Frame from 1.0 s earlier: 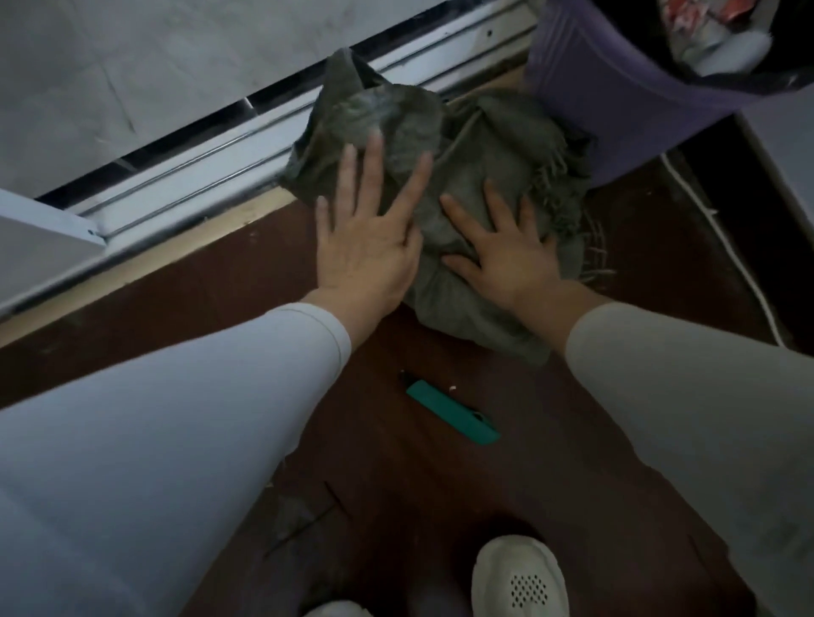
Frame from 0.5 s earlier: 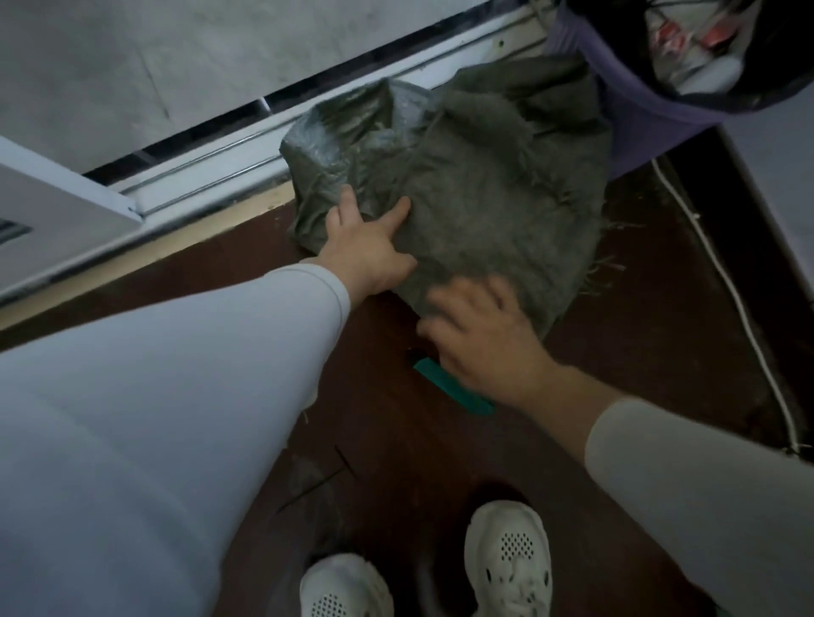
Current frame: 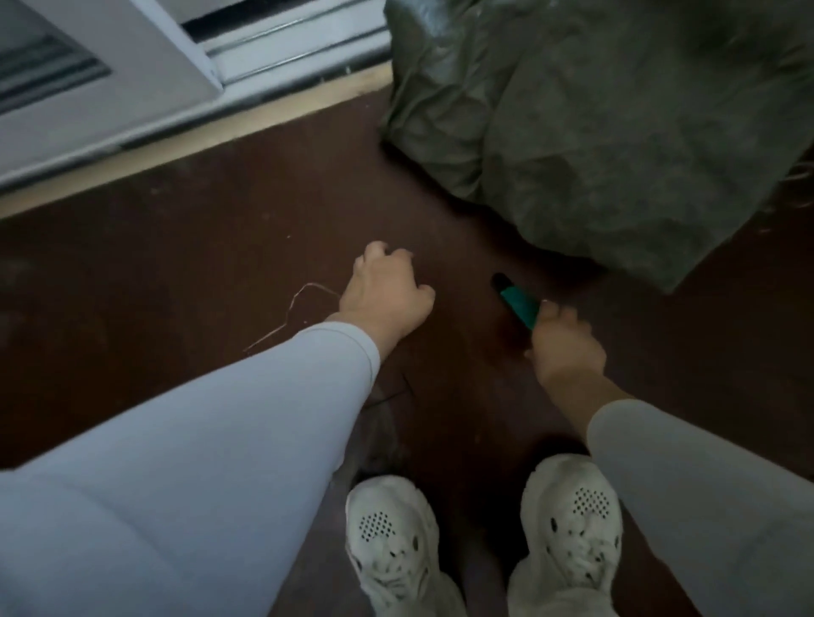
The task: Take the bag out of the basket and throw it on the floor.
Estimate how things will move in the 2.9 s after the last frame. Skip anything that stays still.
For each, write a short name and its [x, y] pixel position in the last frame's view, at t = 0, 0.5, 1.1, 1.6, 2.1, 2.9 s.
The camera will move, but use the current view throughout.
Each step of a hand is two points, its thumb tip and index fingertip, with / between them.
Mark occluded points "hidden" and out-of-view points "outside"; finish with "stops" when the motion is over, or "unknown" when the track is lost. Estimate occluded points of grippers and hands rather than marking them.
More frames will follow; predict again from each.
green utility knife: [528, 310] [442, 323] hidden hidden hidden hidden
left hand: [425, 279]/[407, 247] [317, 311]/[306, 281] unknown
right hand: [536, 345]/[555, 304] [440, 339]/[435, 306] unknown

